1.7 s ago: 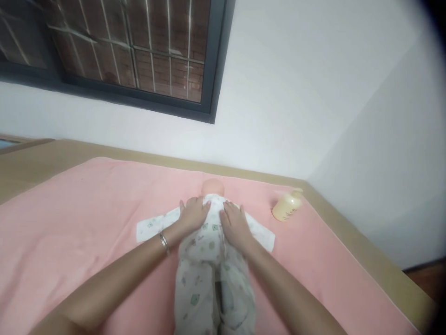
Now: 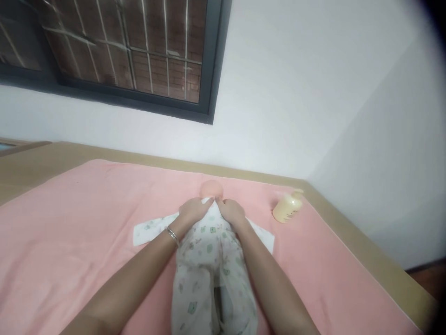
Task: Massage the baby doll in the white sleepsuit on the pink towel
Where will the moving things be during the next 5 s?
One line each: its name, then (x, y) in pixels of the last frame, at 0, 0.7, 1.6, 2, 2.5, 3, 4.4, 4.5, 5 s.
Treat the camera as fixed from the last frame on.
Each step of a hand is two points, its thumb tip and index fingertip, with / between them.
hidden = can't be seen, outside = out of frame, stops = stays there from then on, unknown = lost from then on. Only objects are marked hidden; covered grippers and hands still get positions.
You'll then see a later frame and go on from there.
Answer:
left hand: (213, 199)/(204, 206) (212, 198)/(204, 206) (212, 197)/(202, 206) (209, 202)/(204, 206) (228, 268)/(231, 246) (227, 267)/(229, 250) (224, 263)/(225, 258) stops
right hand: (217, 197)/(220, 208) (220, 198)/(222, 208) (220, 197)/(222, 208) (225, 201)/(222, 206) (229, 202)/(219, 188) (201, 216)/(191, 205) (203, 219)/(195, 206) stops

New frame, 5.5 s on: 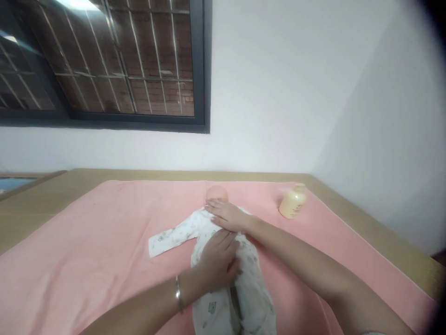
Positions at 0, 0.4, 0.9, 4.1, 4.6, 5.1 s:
left hand: (235, 260)/(239, 254) (234, 253)/(247, 241) (277, 173)/(284, 177) unknown
right hand: (211, 220)/(204, 208) (225, 224)/(216, 213) (301, 161)/(296, 162) (214, 239)/(203, 206) (217, 240)/(205, 199) (217, 229)/(214, 197)

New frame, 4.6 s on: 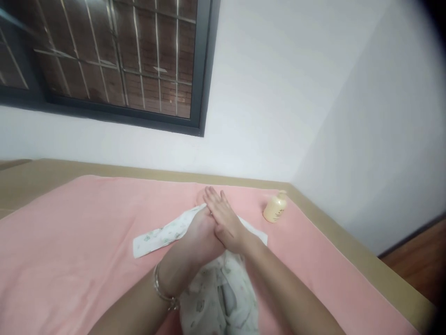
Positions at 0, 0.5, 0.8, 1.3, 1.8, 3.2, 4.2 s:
right hand: (215, 236)/(203, 198) (213, 228)/(211, 197) (210, 229)/(210, 208) (213, 216)/(206, 210) (204, 218)/(197, 211) (214, 223)/(206, 212) (201, 216)/(194, 210)

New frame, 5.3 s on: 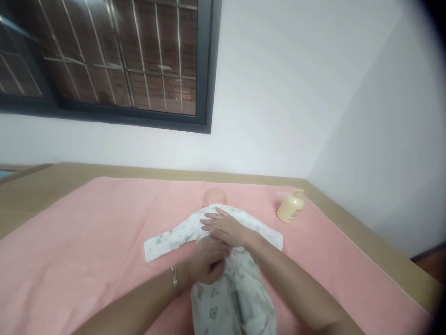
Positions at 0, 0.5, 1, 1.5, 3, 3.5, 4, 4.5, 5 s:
left hand: (222, 263)/(234, 261) (223, 263)/(235, 259) (225, 263)/(236, 259) (224, 259)/(235, 256) (209, 219)/(206, 214) (207, 217)/(204, 216) (206, 210)/(203, 213) (210, 205)/(206, 212) (211, 215)/(207, 214)
right hand: (212, 229)/(201, 229) (220, 229)/(208, 229) (224, 233)/(216, 218) (225, 223)/(218, 212) (229, 203)/(228, 210) (232, 211)/(230, 209) (232, 218)/(233, 208) (231, 221)/(235, 210) (232, 216)/(236, 209)

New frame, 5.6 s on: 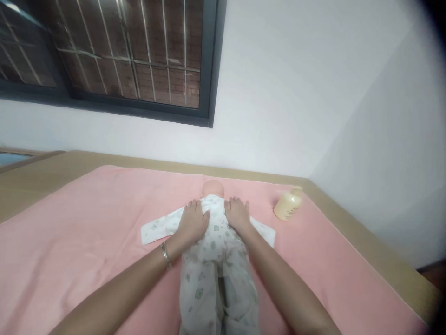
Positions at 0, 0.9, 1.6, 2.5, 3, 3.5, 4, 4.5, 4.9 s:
right hand: (227, 201)/(229, 201) (224, 196)/(224, 204) (221, 204)/(224, 206) (219, 197)/(223, 206) (219, 197)/(224, 206) (220, 197)/(225, 205) (220, 199)/(225, 204) (221, 208)/(223, 201) (225, 216)/(228, 207)

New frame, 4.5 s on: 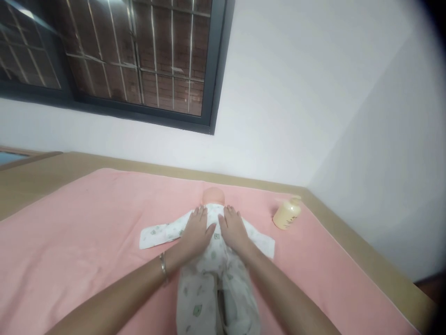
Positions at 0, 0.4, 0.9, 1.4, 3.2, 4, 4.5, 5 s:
left hand: (213, 222)/(207, 210) (213, 210)/(203, 207) (213, 220)/(206, 214) (215, 229)/(208, 217) (214, 224)/(206, 215) (211, 206)/(208, 211) (213, 216)/(208, 213) (216, 232)/(212, 222)
right hand: (221, 215)/(224, 209) (226, 224)/(229, 215) (223, 220)/(227, 211) (221, 209)/(223, 207) unknown

